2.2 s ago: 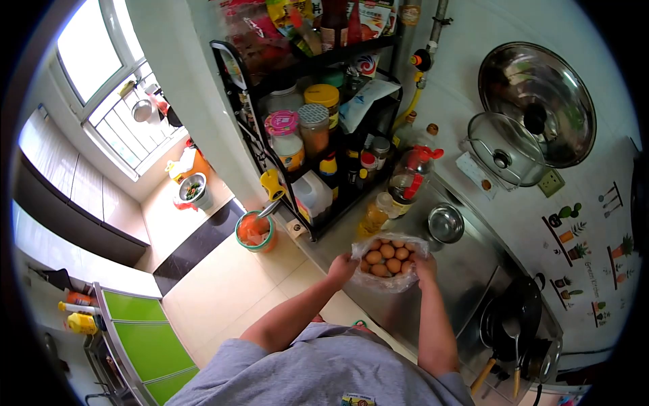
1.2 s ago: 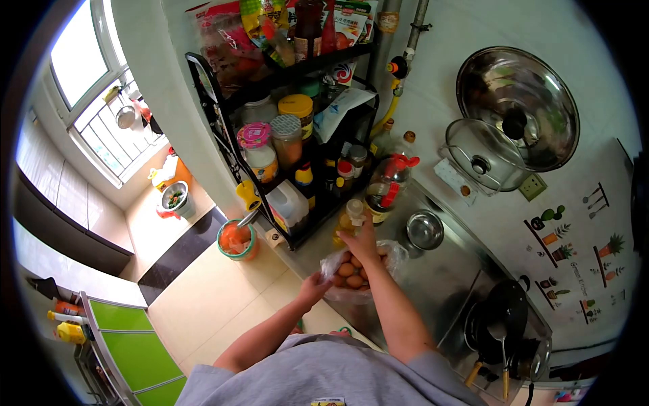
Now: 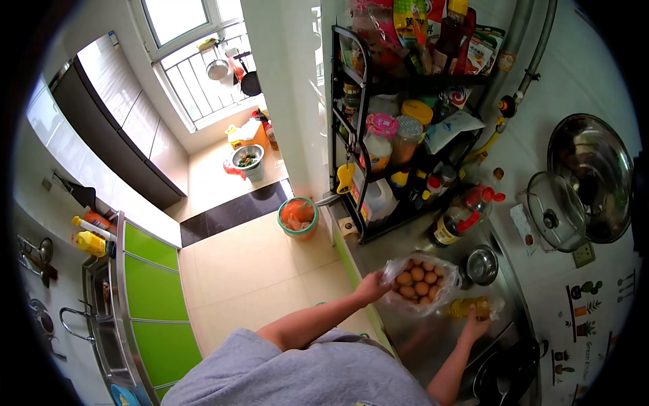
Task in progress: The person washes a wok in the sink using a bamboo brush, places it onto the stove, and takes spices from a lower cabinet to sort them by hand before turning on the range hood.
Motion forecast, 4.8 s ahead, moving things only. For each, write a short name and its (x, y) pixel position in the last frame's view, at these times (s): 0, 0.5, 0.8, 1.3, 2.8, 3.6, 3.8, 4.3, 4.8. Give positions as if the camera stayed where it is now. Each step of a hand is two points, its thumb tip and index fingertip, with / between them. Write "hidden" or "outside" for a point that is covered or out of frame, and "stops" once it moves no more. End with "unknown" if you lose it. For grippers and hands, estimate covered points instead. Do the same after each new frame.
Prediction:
clear plastic bag of eggs: (420, 282) (417, 283) (419, 282) (402, 267) (409, 260) stops
small bottle of yellow oil: (473, 308) (474, 307) (474, 307) (474, 307) (474, 307) (475, 309) (476, 301) (470, 294) (470, 294)
left hand: (391, 285)/(385, 278) (394, 282)/(383, 272) (388, 278)/(381, 279) (375, 268)/(374, 269) (383, 280)/(370, 268) (384, 306)/(383, 308) (378, 302)/(379, 304) (384, 305)/(383, 307) (378, 315)/(374, 317)
right hand: (474, 306)/(485, 307) (444, 306)/(453, 306) (441, 289)/(447, 286) (428, 263)/(432, 257) (433, 285)/(447, 274) (464, 309)/(484, 312) (464, 304)/(482, 306) (460, 318)/(474, 318) (434, 366)/(426, 365)

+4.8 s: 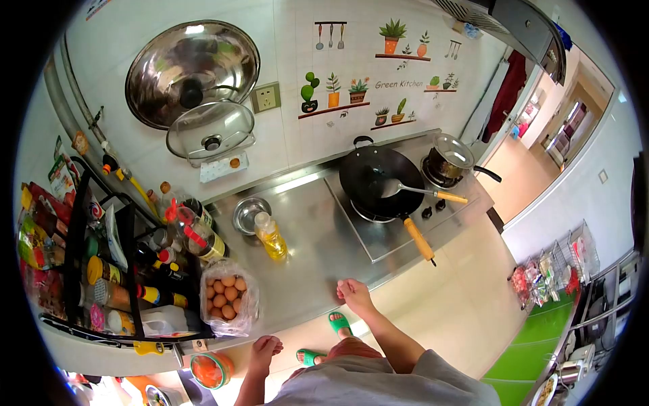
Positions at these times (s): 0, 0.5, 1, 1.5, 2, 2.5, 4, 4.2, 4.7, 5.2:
left hand: (274, 339)/(277, 341) (285, 360)/(289, 361) (328, 394)/(331, 392) (326, 394)/(329, 391) (240, 354)/(253, 347) (230, 346)/(250, 337) (278, 356)/(290, 346) (273, 352)/(282, 341) (245, 349)/(256, 335) (245, 347)/(260, 343)
right hand: (339, 282)/(338, 289) (320, 330)/(324, 336) (359, 370)/(363, 373) (376, 370)/(380, 375) (357, 385)/(358, 390) outside (437, 214)/(439, 206) (443, 208)/(445, 201) (376, 347)/(374, 345) (343, 384)/(342, 382)

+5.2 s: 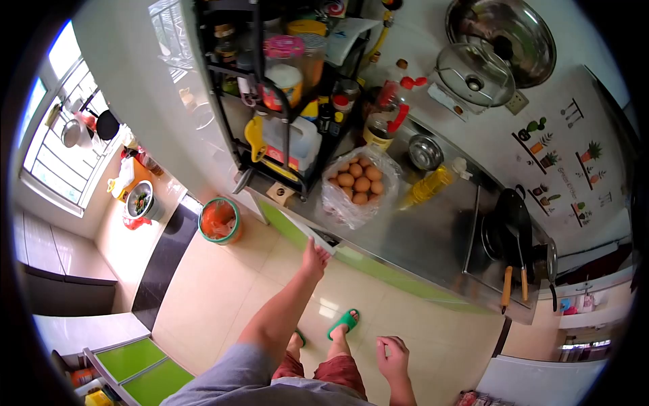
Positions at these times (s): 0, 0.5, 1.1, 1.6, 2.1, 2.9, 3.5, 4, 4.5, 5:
green cabinet door with silver edge: (292, 225) (255, 239) (252, 229) (254, 234) (254, 239) (251, 236) stops
left hand: (309, 236)/(323, 246) (238, 266)/(246, 282) (228, 265)/(232, 278) (230, 266)/(236, 278) stops
right hand: (380, 342)/(380, 340) (322, 300)/(321, 298) (312, 257)/(312, 255) (306, 207)/(306, 197) (297, 199)/(295, 189) (291, 175)/(295, 166) (301, 177)/(305, 169) (301, 177)/(305, 170) (297, 173)/(300, 168) (296, 177)/(299, 172)

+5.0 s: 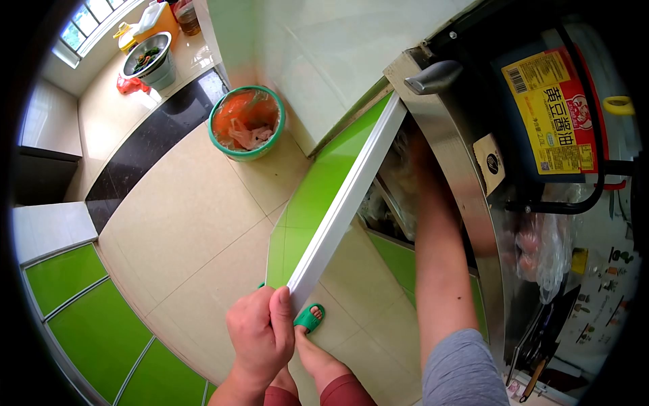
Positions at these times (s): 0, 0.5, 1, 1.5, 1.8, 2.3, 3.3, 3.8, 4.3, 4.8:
green cabinet door with silver edge: (331, 195) (331, 192) (349, 204) (353, 190) stops
handful of small brown spices: hidden hidden hidden (488, 397) outside hidden outside outside outside outside
left hand: (280, 288)/(275, 315) (293, 292)/(290, 317) (406, 306)/(395, 313) (477, 355)/(466, 335) (539, 402)/(542, 389) (567, 386)/(566, 385) unknown
right hand: (413, 125)/(419, 121) (428, 158)/(434, 157) (439, 242)/(438, 236) (494, 392)/(497, 385) outside unknown

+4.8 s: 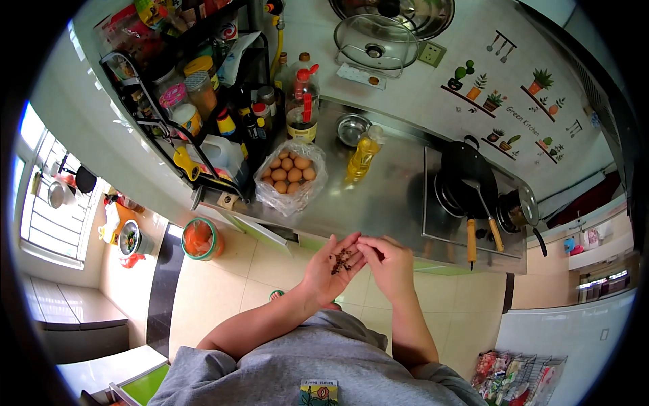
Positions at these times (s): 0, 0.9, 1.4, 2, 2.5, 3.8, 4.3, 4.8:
handful of small brown spices: (340, 262) (331, 258) (219, 263) (128, 258) (121, 240) (115, 249) stops
left hand: (333, 236)/(358, 236) (316, 237)/(340, 232) (205, 248)/(220, 238) (119, 250)/(124, 237) (112, 238)/(117, 221) (106, 249)/(110, 230) stops
right hand: (363, 244)/(364, 238) (346, 238)/(347, 235) (221, 237)/(223, 236) (134, 216)/(135, 214) (115, 216)/(115, 213) (119, 221)/(119, 218) (110, 246)/(108, 244) (111, 248)/(108, 247)

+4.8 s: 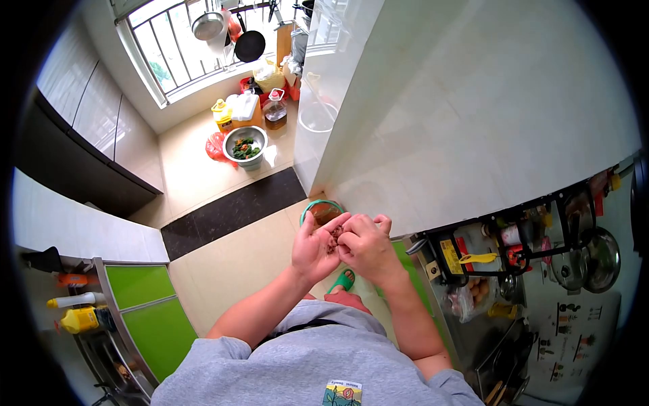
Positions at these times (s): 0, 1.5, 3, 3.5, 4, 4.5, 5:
left hand: (309, 212)/(352, 214) (308, 208)/(346, 204) (311, 209)/(355, 212) (309, 209)/(352, 213) (326, 219)/(348, 214) (338, 242)/(352, 217) (335, 249)/(352, 221)
right hand: (344, 244)/(346, 244) (346, 239)/(350, 238) (348, 235)/(352, 234) (359, 219)/(362, 218) (369, 211)/(372, 208) (343, 236)/(342, 230) (344, 237)/(345, 233)

